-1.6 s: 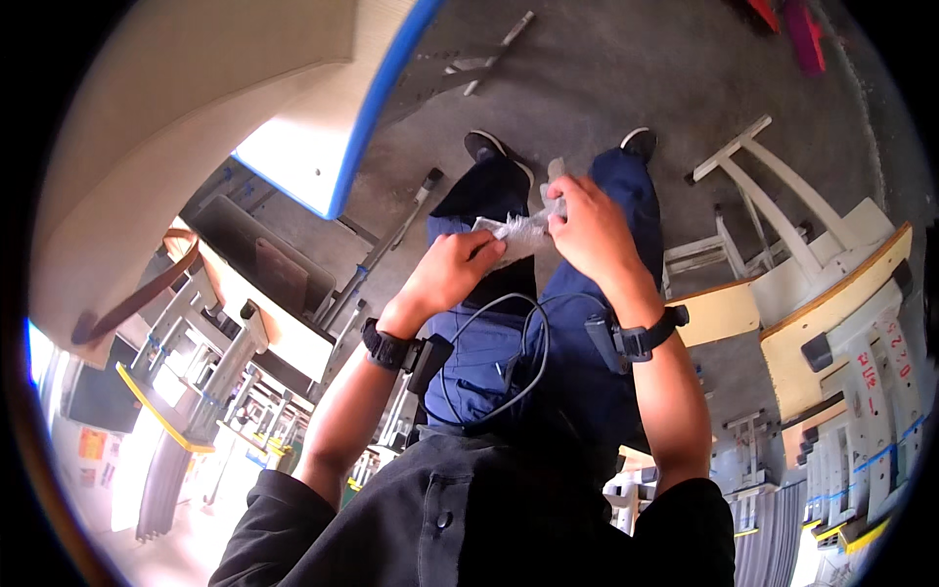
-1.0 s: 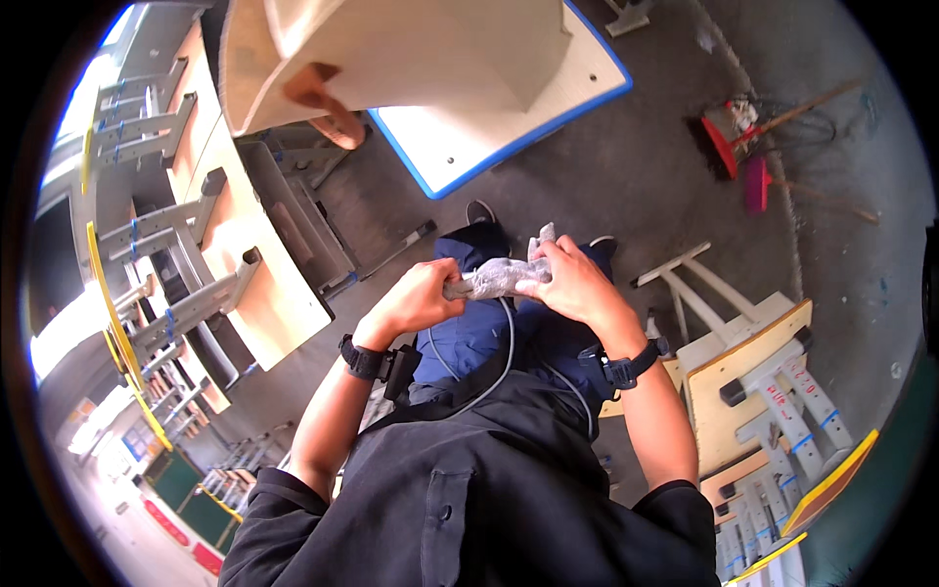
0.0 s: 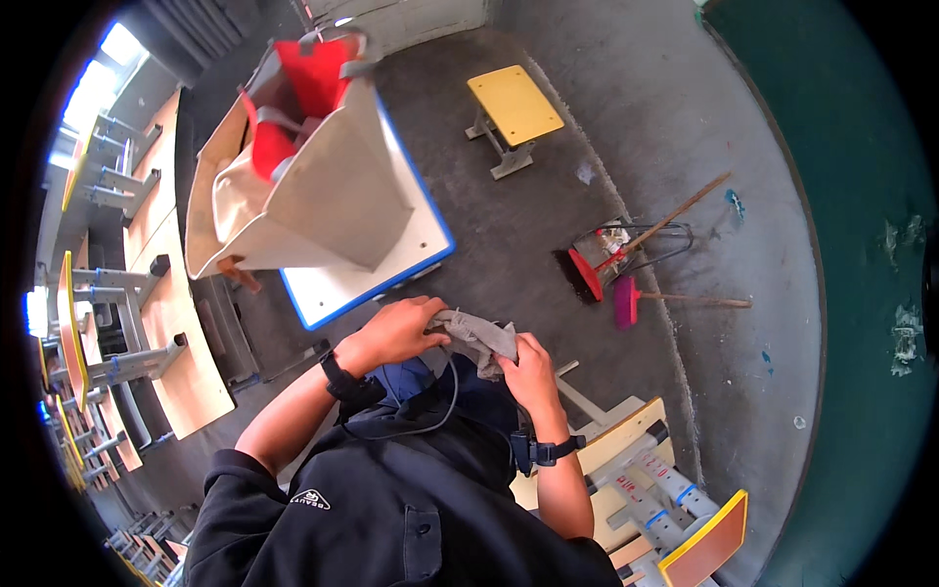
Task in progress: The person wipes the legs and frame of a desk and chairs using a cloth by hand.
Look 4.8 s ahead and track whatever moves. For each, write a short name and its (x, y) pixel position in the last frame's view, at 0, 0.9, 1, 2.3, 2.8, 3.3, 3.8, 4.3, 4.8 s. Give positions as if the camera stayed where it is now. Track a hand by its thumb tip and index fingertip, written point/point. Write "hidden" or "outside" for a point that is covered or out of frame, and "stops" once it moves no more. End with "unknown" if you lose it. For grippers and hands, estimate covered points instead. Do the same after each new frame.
grey cloth: (478, 335) (564, 161) (560, 156) (534, 376) (480, 501) (406, 560) (332, 578) (306, 560) (284, 552)
left hand: (445, 340)/(446, 311) (513, 164)/(521, 149) (512, 163)/(518, 146) (544, 401)/(527, 395) (505, 507)/(480, 514) (432, 566)/(420, 571) (351, 582)/(343, 584) (316, 567)/(315, 563) (282, 550)/(288, 550)
right hand: (498, 354)/(508, 341) (585, 179)/(588, 167) (582, 175)/(584, 162) unknown

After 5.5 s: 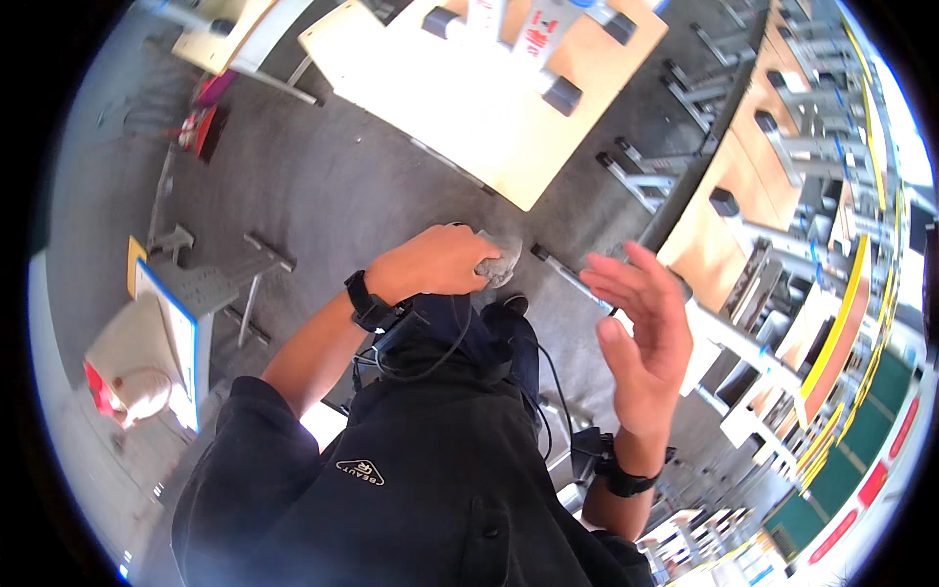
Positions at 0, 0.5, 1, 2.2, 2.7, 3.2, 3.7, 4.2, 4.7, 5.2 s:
grey cloth: (499, 258) (517, 328) (544, 378) (555, 338) (503, 246) (483, 195) (486, 189) (486, 188) (479, 182) (473, 179)
left hand: (479, 280)/(483, 264) (495, 353)/(499, 334) (525, 382)/(535, 370) (533, 337)/(526, 330) (477, 261)/(478, 250) (479, 210)/(477, 206) (488, 204)/(483, 198) (487, 193)/(482, 188) (486, 187)/(480, 181) (486, 185)/(475, 176)
right hand: (595, 322)/(631, 244) (542, 366)/(545, 330) (553, 389)/(559, 365) (570, 336)/(567, 325) (525, 245)/(520, 232) (492, 189)/(495, 183) (495, 186)/(497, 178) (495, 187)/(494, 177) (494, 179)/(491, 172) (491, 170)/(486, 164)

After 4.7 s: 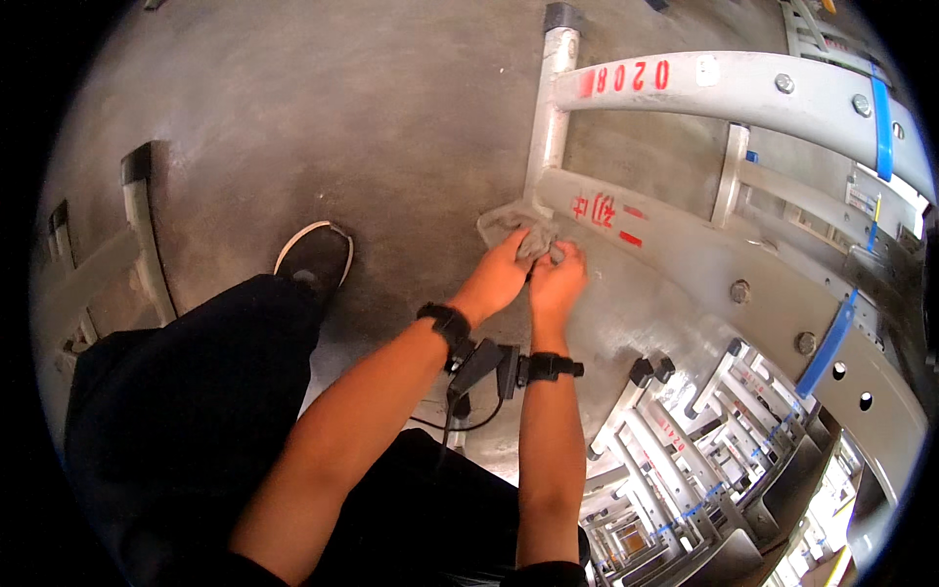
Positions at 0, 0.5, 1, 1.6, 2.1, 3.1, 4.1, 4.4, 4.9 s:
grey cloth: (522, 230) (523, 212) (527, 216) (567, 125) (589, 134) (543, 131) (556, 191) (688, 240) (580, 193)
left hand: (528, 258)/(526, 231) (536, 259)/(535, 217) (525, 258)/(532, 222) (539, 156)/(575, 119) (550, 159)/(567, 143) (555, 179)/(565, 159) (555, 213)/(576, 162) (693, 271)/(718, 212) (581, 199)/(604, 173)
right hand: (548, 258)/(559, 243) (561, 240)/(566, 223) (557, 234)/(565, 220) (532, 179)/(578, 155) (585, 122)/(574, 126) (520, 129)/(558, 146) (554, 237)/(578, 231) (652, 294)/(677, 303) (575, 225)/(603, 237)

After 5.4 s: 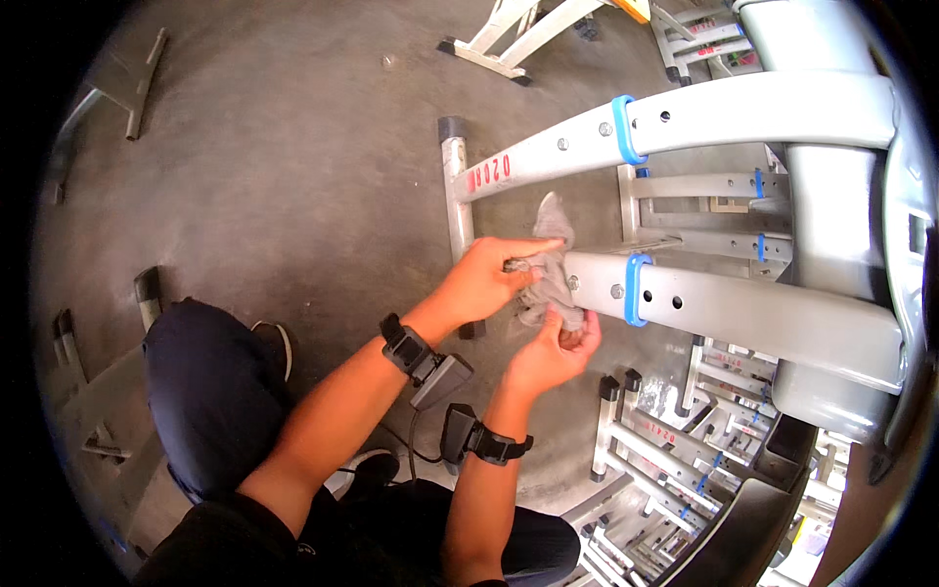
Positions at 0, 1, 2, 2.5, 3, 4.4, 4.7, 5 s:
grey cloth: (549, 276) (479, 282) (641, 305) (690, 349) (707, 335) (754, 175) (646, 141) (568, 146)
left hand: (536, 274)/(557, 243) (472, 267)/(490, 257) (600, 317)/(658, 270) (654, 358)/(694, 281) (670, 327)/(724, 287) (695, 205)/(742, 138) (609, 164)/(638, 116) (544, 163)/(556, 131)
right hand: (553, 307)/(584, 307) (474, 292)/(505, 296) (602, 374)/(642, 383) (686, 389)/(723, 386) (684, 368)/(737, 359) (681, 271)/(735, 232) (629, 211)/(660, 159) (561, 212)/(579, 166)

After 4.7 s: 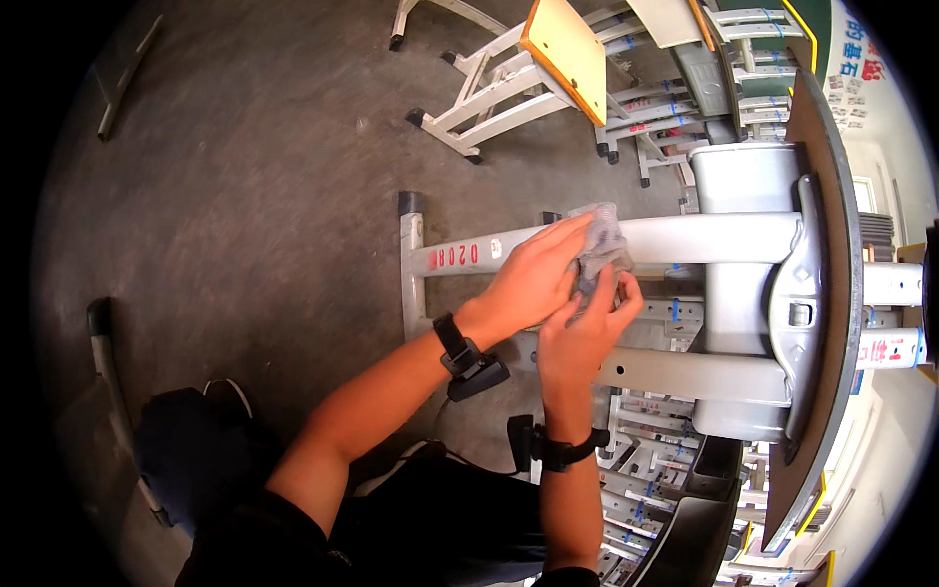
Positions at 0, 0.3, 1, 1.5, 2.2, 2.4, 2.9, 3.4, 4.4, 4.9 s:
grey cloth: (600, 247) (533, 242) (505, 244) (519, 245) (526, 258) (521, 252) (525, 246) (518, 249) (519, 246) (513, 253)
left hand: (569, 263)/(597, 227) (512, 253)/(524, 227) (490, 250)/(503, 226) (503, 245)/(513, 226) (504, 251)/(522, 227) (498, 244)/(510, 225) (519, 239)/(535, 227) (524, 236)/(529, 229) (513, 239)/(525, 226) (503, 240)/(515, 229)
right hand: (582, 298)/(609, 261) (523, 295)/(542, 259) (499, 283)/(524, 250) (524, 267)/(548, 271) (538, 279)/(567, 267) (539, 268)/(570, 255) (539, 259)/(562, 256) (536, 261)/(569, 252) (531, 259)/(565, 255) (522, 262)/(561, 265)

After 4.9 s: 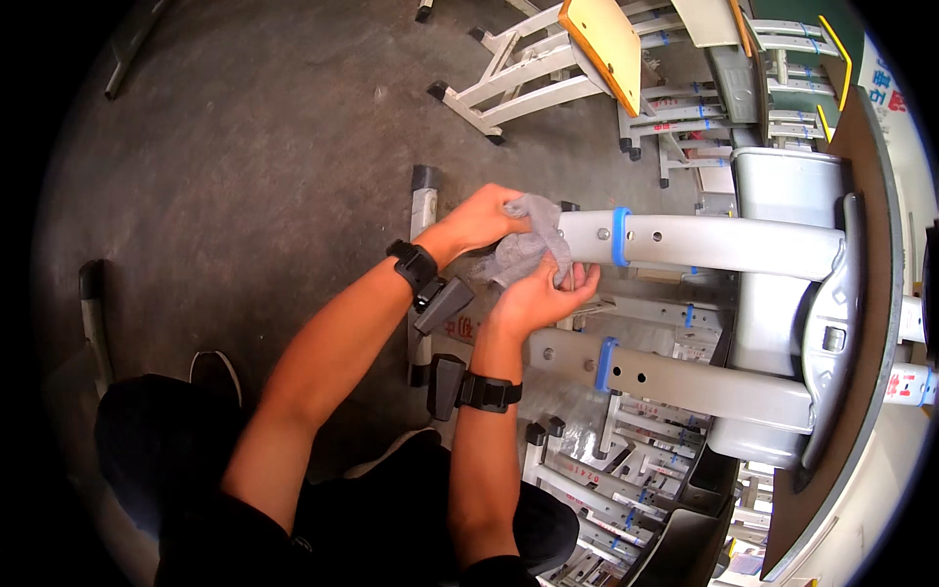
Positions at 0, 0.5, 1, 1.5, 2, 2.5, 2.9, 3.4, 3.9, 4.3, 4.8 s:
grey cloth: (533, 239) (531, 234) (473, 240) (516, 234) (451, 234) (515, 236) (461, 240) (451, 241) (466, 239) (488, 236) (474, 236)
left hand: (523, 224)/(536, 213) (523, 223)/(537, 213) (463, 233)/(473, 224) (502, 228)/(520, 210) (445, 234)/(461, 224) (505, 227)/(514, 212) (456, 233)/(459, 233) (440, 237)/(446, 230) (461, 232)/(466, 229) (477, 228)/(487, 221) (463, 231)/(472, 226)
right hand: (543, 250)/(584, 257) (544, 245)/(575, 252) (479, 246)/(490, 261) (516, 251)/(529, 257) (441, 243)/(449, 255) (501, 250)/(521, 256) (461, 261)/(477, 263) (446, 254)/(456, 261) (468, 259)/(481, 262) (474, 247)/(484, 255) (466, 254)/(478, 258)

